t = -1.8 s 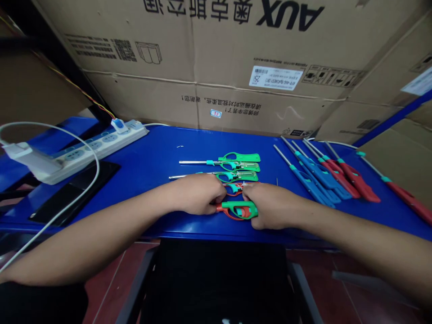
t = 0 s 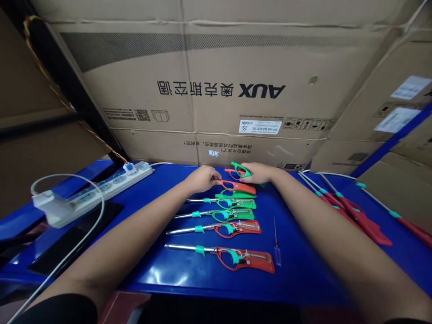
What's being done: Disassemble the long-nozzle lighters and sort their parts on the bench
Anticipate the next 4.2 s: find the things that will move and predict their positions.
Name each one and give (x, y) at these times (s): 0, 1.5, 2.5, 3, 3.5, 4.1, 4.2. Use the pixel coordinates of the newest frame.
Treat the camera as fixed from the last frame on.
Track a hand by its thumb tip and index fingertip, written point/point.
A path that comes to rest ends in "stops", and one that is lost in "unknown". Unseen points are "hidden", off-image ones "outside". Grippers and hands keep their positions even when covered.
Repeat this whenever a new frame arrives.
red lighter cover half: (235, 187) (231, 186) (220, 185) (221, 188) (223, 192) (219, 185) (222, 183)
red lighter cover half: (234, 172) (230, 176) (230, 176) (230, 176) (230, 176) (230, 180) (227, 181)
green lighter cover halves: (242, 170) (248, 180) (251, 178) (246, 182) (249, 182) (258, 176) (258, 176)
left hand: (220, 182)/(220, 182) (228, 192)/(226, 190) (222, 166)/(223, 163) (215, 190)/(216, 185) (216, 195)/(219, 189) (213, 193)/(214, 190) (217, 189)/(218, 186)
right hand: (243, 181)/(242, 177) (265, 187)/(271, 190) (253, 172)/(253, 173) (256, 187)/(247, 181) (250, 178)/(243, 171) (232, 184)/(227, 180) (231, 187)/(228, 183)

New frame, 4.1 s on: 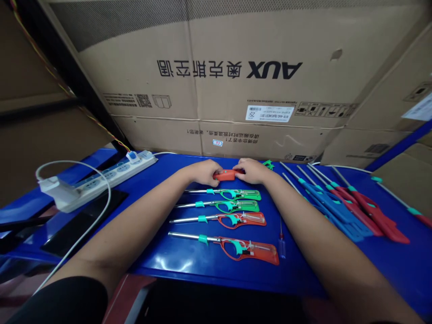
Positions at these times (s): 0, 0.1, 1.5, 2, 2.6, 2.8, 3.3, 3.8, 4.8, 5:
red lighter cover half: (223, 176) (225, 175) (223, 182) (223, 179) (241, 139) (227, 145) (217, 149) (221, 167) stops
red lighter cover half: (234, 171) (231, 172) (225, 180) (225, 177) (244, 136) (229, 143) (218, 147) (223, 165) stops
green lighter cover halves: (268, 165) (268, 165) (268, 165) (268, 165) (268, 165) (268, 165) (268, 165) (259, 171) (254, 172) (253, 167)
left hand: (216, 184)/(217, 182) (221, 180)/(222, 177) (216, 188)/(218, 183) (215, 183)/(217, 179) (226, 136)/(216, 116) (222, 134)/(234, 134) (207, 138)/(230, 142) (222, 171)/(221, 163) (218, 175)/(221, 164) (213, 171)/(217, 164)
right hand: (236, 176)/(231, 172) (235, 179)/(232, 175) (224, 187)/(226, 183) (226, 183)/(225, 178) (237, 147)/(229, 145) (227, 147)/(220, 146) (225, 150)/(225, 158) (267, 175)/(255, 163) (260, 176)/(254, 171) (256, 172)/(252, 166)

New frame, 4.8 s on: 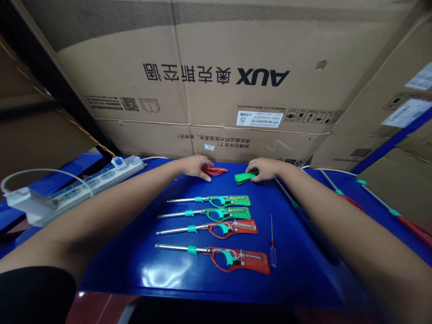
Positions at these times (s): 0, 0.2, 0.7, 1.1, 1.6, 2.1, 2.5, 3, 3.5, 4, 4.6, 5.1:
opened green lighter: (217, 201) (217, 201) (217, 201) (218, 200) (233, 210) (234, 209) (244, 226) (234, 227) (230, 239) (224, 239) stops
opened green lighter: (216, 214) (216, 214) (216, 214) (216, 214) (226, 214) (222, 210) (234, 217) (228, 216) (230, 224) stops
opened red lighter: (220, 229) (220, 229) (220, 229) (220, 229) (219, 228) (208, 216) (218, 213) (218, 209) (227, 214) (220, 214) stops
opened red lighter: (223, 257) (223, 257) (223, 257) (223, 254) (229, 246) (200, 233) (198, 220) (205, 201) (218, 200) (214, 205) (214, 201) (218, 204)
small screwdriver: (273, 247) (273, 247) (273, 247) (273, 247) (275, 242) (276, 238) (290, 230) (293, 222) (307, 226) (417, 247) (412, 262) (412, 262)
left hand: (210, 180)/(213, 169) (205, 176)/(209, 168) (210, 167)/(209, 166) outside/(242, 290) (241, 274)/(244, 238) (259, 244)/(251, 219) (245, 268)/(253, 243) (230, 222)/(205, 195) (226, 246)/(232, 207) (207, 142)/(208, 151) (211, 197)/(209, 196) (212, 204)/(213, 197)
right hand: (252, 180)/(246, 175) (248, 176)/(245, 170) (236, 186)/(232, 184) (232, 208)/(230, 198) (246, 222)/(249, 221) (265, 233)/(265, 226) (287, 233)/(281, 224) (290, 226)/(284, 217) (311, 232)/(304, 227) (395, 242)/(404, 251) (238, 193)/(235, 193) (235, 207)/(233, 204)

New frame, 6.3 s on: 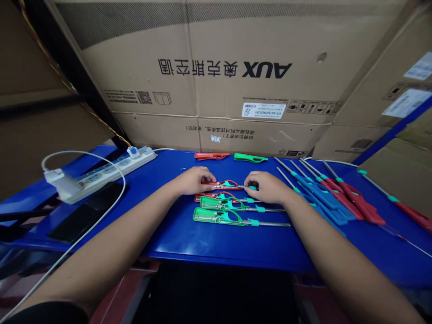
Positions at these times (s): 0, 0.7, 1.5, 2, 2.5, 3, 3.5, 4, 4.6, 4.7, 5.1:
opened green lighter: (232, 206) (232, 206) (232, 206) (230, 201) (230, 203) (230, 205) (223, 205) (229, 205) stops
teal lighter trigger: (226, 184) (226, 183) (224, 183) (224, 183) (224, 183) (224, 183) (224, 183) (224, 183) (237, 187) (243, 177) (246, 170)
left hand: (213, 187)/(215, 183) (213, 183)/(214, 182) (216, 207)/(215, 201) (216, 200)/(216, 199) (211, 199)/(213, 198) (213, 210)/(211, 206) (216, 210)/(214, 207) (218, 214)/(214, 204) (222, 199)/(230, 195) (222, 199)/(228, 196) (222, 196)/(222, 191)
right hand: (246, 189)/(245, 189) (249, 187)/(250, 188) (247, 201)/(243, 201) (244, 211)/(248, 208) (245, 208)/(244, 208) (251, 209)/(247, 209) (227, 207)/(236, 211) (233, 195)/(236, 199) (237, 190)/(242, 192) (242, 179)/(245, 182) (245, 167)/(240, 169)

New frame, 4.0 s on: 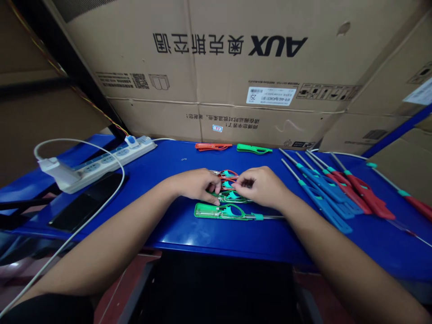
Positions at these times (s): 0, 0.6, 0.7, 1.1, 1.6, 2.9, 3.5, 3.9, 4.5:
teal lighter trigger: (226, 174) (240, 178) (248, 168) (250, 162) (231, 166) hidden hidden hidden (232, 163)
teal lighter trigger: (225, 184) (225, 185) (225, 185) (220, 180) (216, 161) hidden hidden hidden (221, 159)
teal lighter trigger: (227, 212) (227, 212) (227, 212) (227, 212) (227, 212) (227, 212) (228, 203) (219, 151) hidden
teal lighter trigger: hidden hidden hidden hidden hidden (234, 155) (265, 162) hidden hidden
left hand: (220, 205)/(215, 195) (224, 191)/(232, 187) (224, 191)/(231, 187) (224, 187)/(224, 183) (218, 165)/(223, 164) (230, 190)/(228, 189) (229, 213)/(230, 207) (226, 161)/(222, 159) (215, 171)/(215, 169)
right hand: (236, 187)/(239, 191) (240, 182)/(245, 184) (246, 170)/(249, 173) (249, 158)/(244, 160) (220, 175)/(233, 176) (236, 154)/(241, 157) (256, 151)/(260, 155) (232, 151)/(233, 156) (239, 156)/(237, 159)

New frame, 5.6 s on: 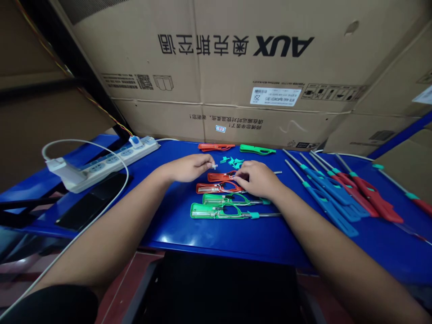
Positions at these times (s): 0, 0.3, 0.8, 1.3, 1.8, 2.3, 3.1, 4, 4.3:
clear gas tank: (212, 165) (209, 179) (202, 182) (188, 190) (190, 186) (192, 182) (192, 182) (194, 182) (182, 185)
clear gas tank: (209, 188) (214, 189) (205, 187) (190, 194) hidden hidden (183, 195) (188, 195) (189, 196)
clear gas tank: (215, 200) (215, 200) (215, 200) (215, 200) (217, 202) (190, 199) (180, 200) (184, 203) (184, 204)
clear gas tank: (206, 213) (206, 213) (206, 213) (206, 213) (206, 213) (206, 213) (208, 222) (187, 215) (176, 211)
left hand: (212, 167)/(214, 170) (215, 194)/(210, 189) (206, 193)/(201, 192) (190, 200)/(194, 189) (215, 207)/(217, 205) (190, 202)/(194, 200) (212, 226)/(211, 221) (195, 200)/(195, 179) (181, 194)/(182, 184)
right hand: (234, 178)/(235, 178) (226, 191)/(228, 193) (233, 189)/(236, 195) (236, 204)/(234, 208) (240, 204)/(239, 207) (236, 205)/(236, 204) (236, 219)/(235, 224) (233, 213)/(234, 213) (238, 199)/(238, 201)

